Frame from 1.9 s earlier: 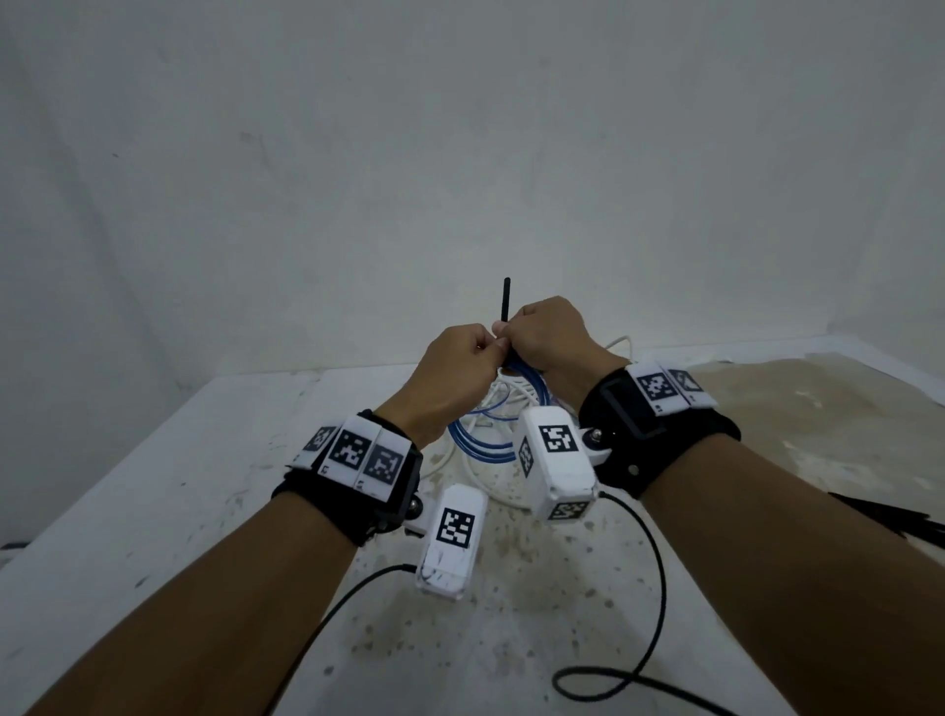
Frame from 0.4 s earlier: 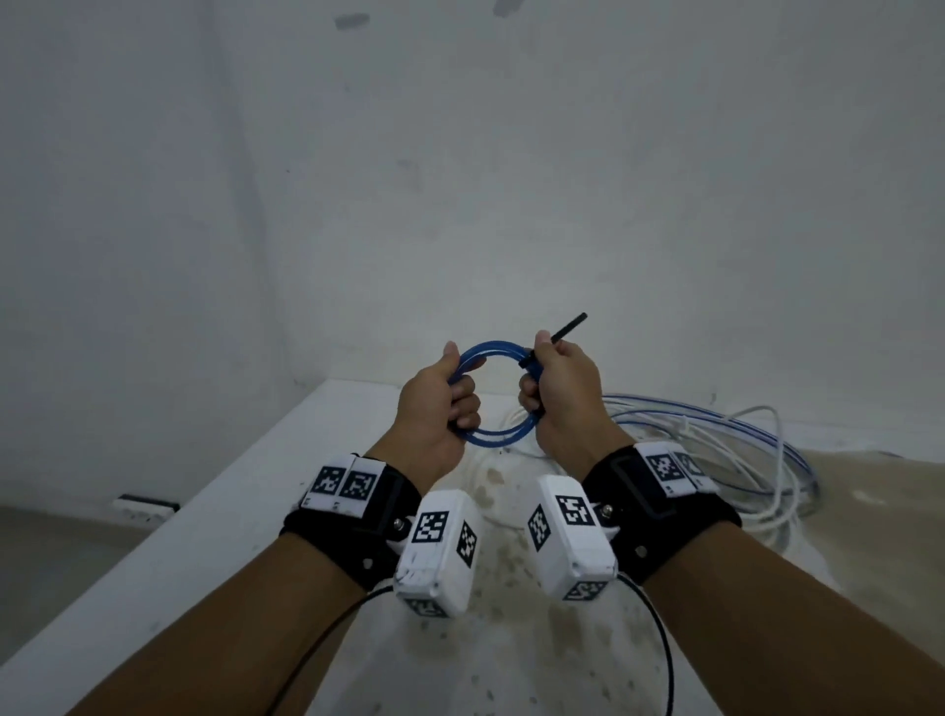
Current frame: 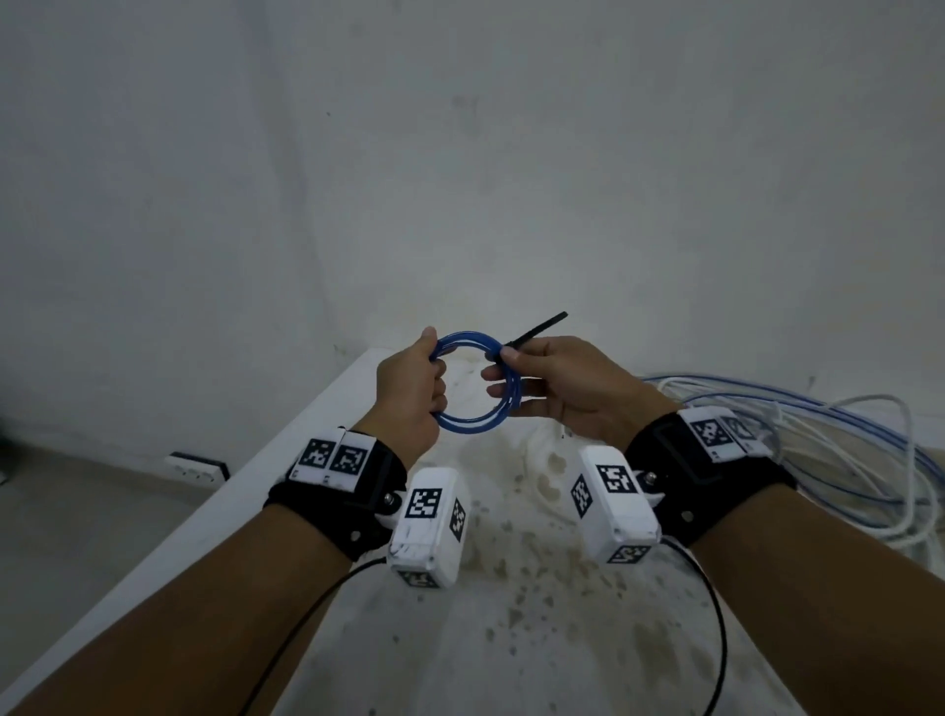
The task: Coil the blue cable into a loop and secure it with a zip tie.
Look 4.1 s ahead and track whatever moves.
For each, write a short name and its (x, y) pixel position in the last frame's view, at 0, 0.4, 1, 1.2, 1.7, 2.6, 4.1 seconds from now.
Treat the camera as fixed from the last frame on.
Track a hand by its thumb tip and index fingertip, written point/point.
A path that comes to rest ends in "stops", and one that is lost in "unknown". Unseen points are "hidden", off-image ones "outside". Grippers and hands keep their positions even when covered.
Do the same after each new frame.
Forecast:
blue cable coil with black zip tie: (474, 382) (423, 383) (391, 370) (389, 369) (383, 358) (420, 366) (420, 366)
blue cable: (797, 413) (797, 413) (797, 413) (797, 413) (797, 413) (797, 413) (781, 393)
left hand: (432, 332)/(449, 349) (382, 358)/(405, 380) (372, 374)/(374, 387) (369, 373)/(372, 388) (369, 376)/(374, 391) (609, 391)/(608, 400) (763, 255)/(749, 289)
right hand: (503, 351)/(488, 361) (456, 367)/(450, 378) (419, 349)/(426, 372) (393, 367)/(432, 364) (379, 368)/(419, 366) (808, 457)/(854, 454) (843, 506)/(906, 526)

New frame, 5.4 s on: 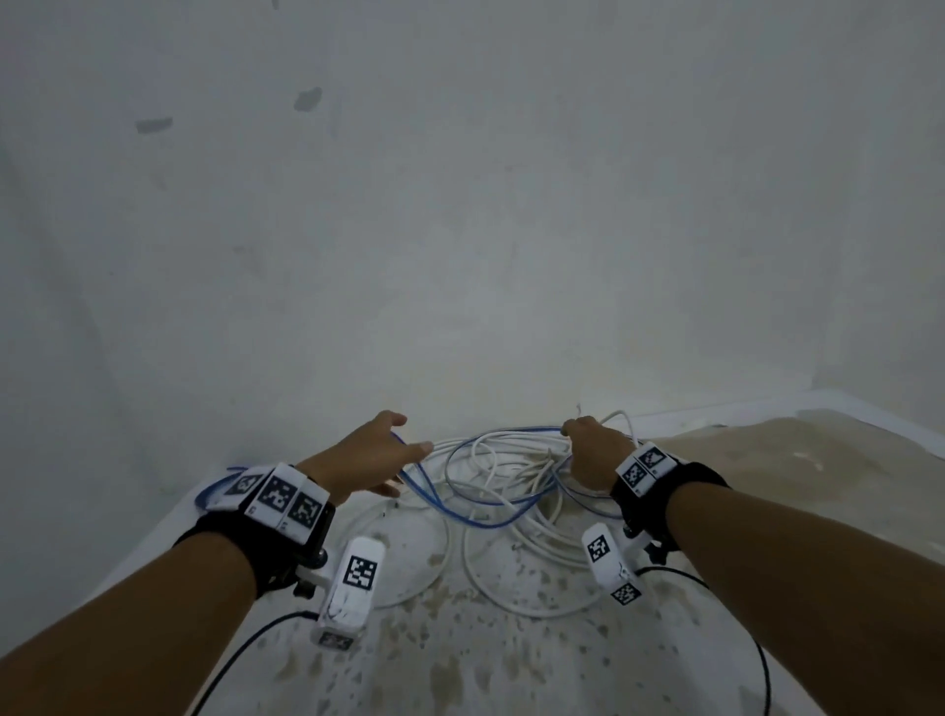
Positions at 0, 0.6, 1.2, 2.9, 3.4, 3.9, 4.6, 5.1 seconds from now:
blue cable: (484, 495) (530, 442) (555, 446) (484, 491) (454, 483) (414, 456) (517, 471) (476, 455)
left hand: (432, 442)/(408, 419) (488, 451)/(459, 406) (500, 378)/(498, 392) unknown
right hand: (571, 455)/(568, 431) (557, 346)/(574, 352) (605, 319)/(623, 329) (589, 461)/(576, 453) (628, 485)/(625, 498) (601, 451)/(598, 478) (597, 374)/(588, 390) (530, 431)/(516, 441)

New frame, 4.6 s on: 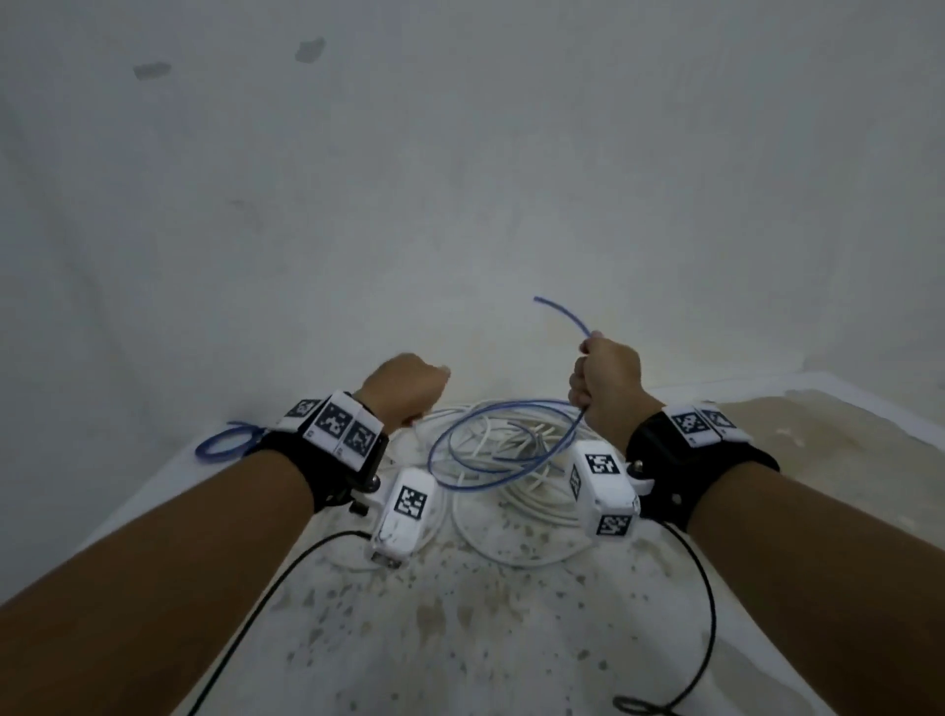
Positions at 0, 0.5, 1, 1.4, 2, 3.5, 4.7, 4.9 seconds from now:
blue cable: (509, 435) (467, 427) (443, 433) (446, 419) (454, 415) (429, 423) stops
left hand: (446, 367)/(431, 407) (415, 415)/(423, 412) (433, 384)/(452, 391) (413, 383)/(424, 389) (420, 379)/(428, 376) (433, 359)/(432, 379) (429, 366)/(437, 384) (422, 369)/(430, 387)
right hand: (592, 339)/(581, 354) (523, 391)/(509, 400) (464, 356)/(448, 369) (483, 357)/(471, 371) (473, 364)/(465, 374) (456, 373)/(440, 395) (453, 364)/(454, 402) (456, 368)/(460, 405)

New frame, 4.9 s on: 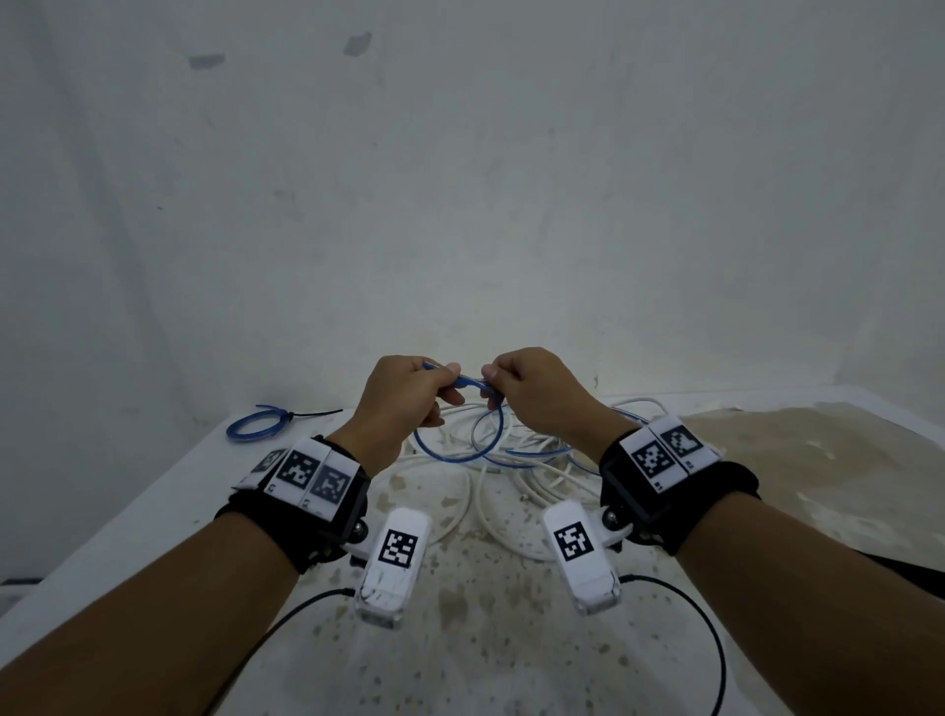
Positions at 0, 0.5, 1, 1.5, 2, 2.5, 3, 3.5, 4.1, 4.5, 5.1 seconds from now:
blue cable: (459, 419) (463, 422) (499, 373) (568, 308) (571, 323) (544, 346) (514, 346) (507, 349) (497, 362) (497, 372) (495, 381)
left hand: (453, 362)/(460, 380) (463, 366)/(456, 392) (433, 348)/(441, 385) (530, 345)/(544, 341) (544, 330)/(557, 338) (510, 350)/(524, 363) (486, 320)/(492, 333) (477, 319)/(495, 324) (475, 321)/(493, 325) (481, 333)/(499, 326) (475, 340)/(494, 342)
right hand: (487, 363)/(488, 399) (466, 367)/(471, 408) (506, 334)/(504, 361) (602, 263)/(582, 286) (644, 295)/(623, 311) (589, 322)/(577, 336) (553, 334)/(540, 354) (541, 330)/(532, 351) (521, 344)/(516, 367) (525, 350)/(519, 371) (522, 358)/(521, 379)

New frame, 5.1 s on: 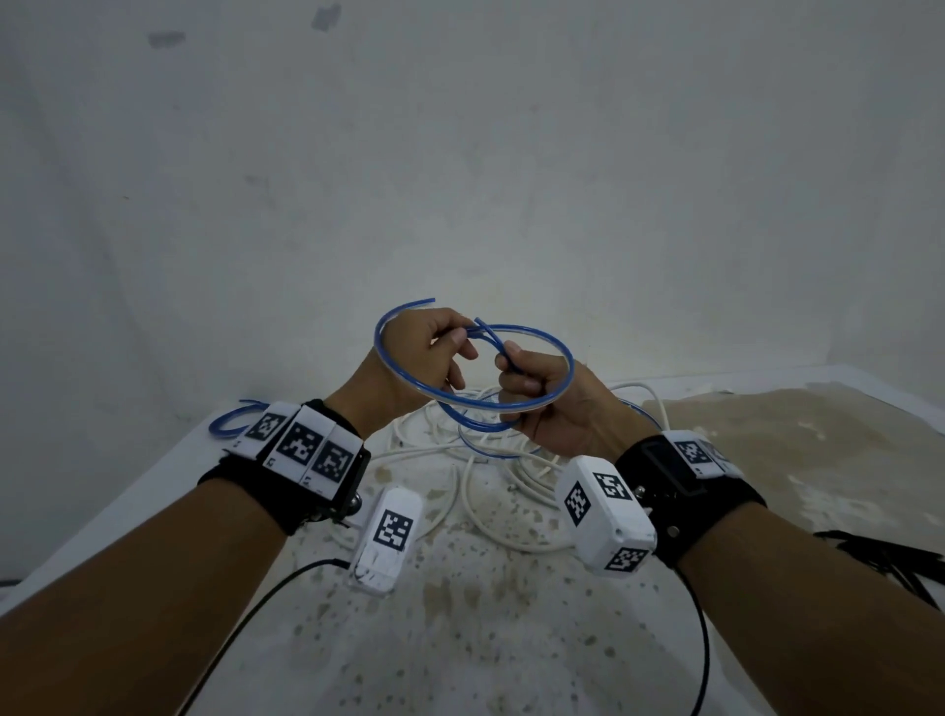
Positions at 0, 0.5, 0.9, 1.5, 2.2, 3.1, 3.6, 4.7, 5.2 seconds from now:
blue cable: (475, 371) (466, 375) (463, 381) (475, 394) (478, 391) (500, 328) (489, 338) (449, 379) (452, 380)
left hand: (454, 328)/(474, 330) (470, 305)/(478, 331) (445, 294)/(458, 321) (467, 301)/(478, 328) (472, 306)/(478, 322) (455, 339)/(471, 330) (444, 315)/(467, 309) (428, 318)/(451, 336) (448, 311)/(455, 332)
right hand: (503, 345)/(501, 367) (521, 328)/(468, 363) (518, 356)/(495, 369) (497, 315)/(462, 349) (492, 318)/(495, 349) (547, 303)/(532, 326) (522, 309)/(512, 336) (474, 339)/(476, 370) (469, 329)/(460, 364)

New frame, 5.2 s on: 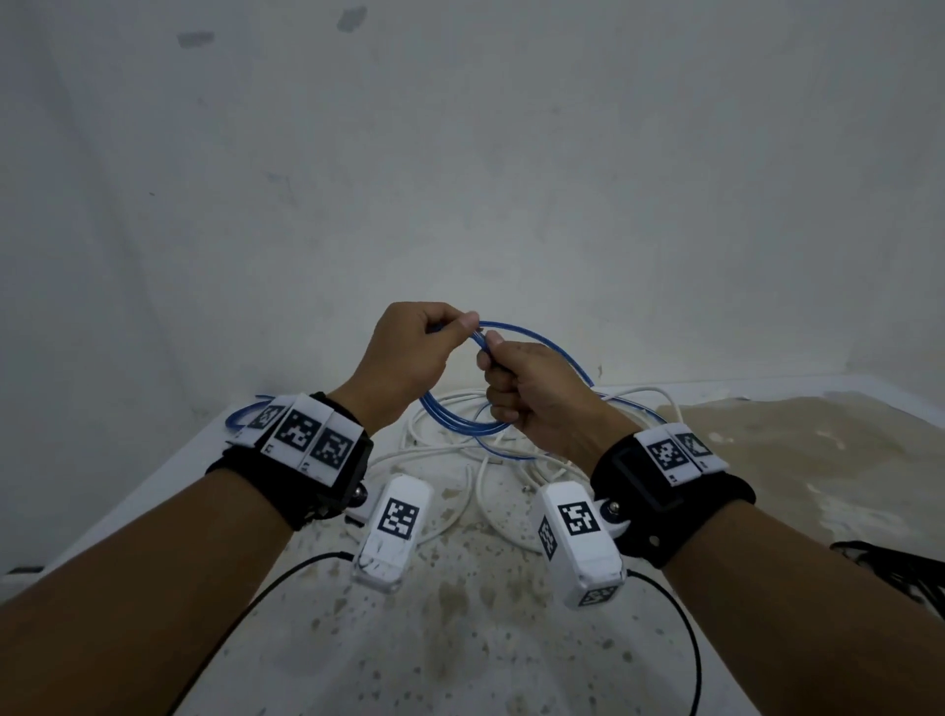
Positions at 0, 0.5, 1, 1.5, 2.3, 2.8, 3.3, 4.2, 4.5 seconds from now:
blue cable: (472, 379) (463, 346) (461, 363) (465, 367) (475, 410) (483, 431) (494, 444) (560, 462) (620, 480)
left hand: (471, 311)/(477, 332) (437, 279)/(451, 299) (424, 291)/(446, 306) (420, 294)/(442, 313) (481, 355)/(475, 364) (484, 367)/(476, 384) (496, 378)/(489, 400) (562, 398)/(552, 418) (631, 415)/(624, 437)
right hand: (490, 329)/(481, 364) (506, 327)/(493, 324) (501, 331)/(474, 360) (496, 336)/(471, 358) (499, 348)/(482, 383) (499, 359)/(487, 398) (504, 373)/(490, 408) (582, 406)/(574, 421) (649, 424)/(635, 439)

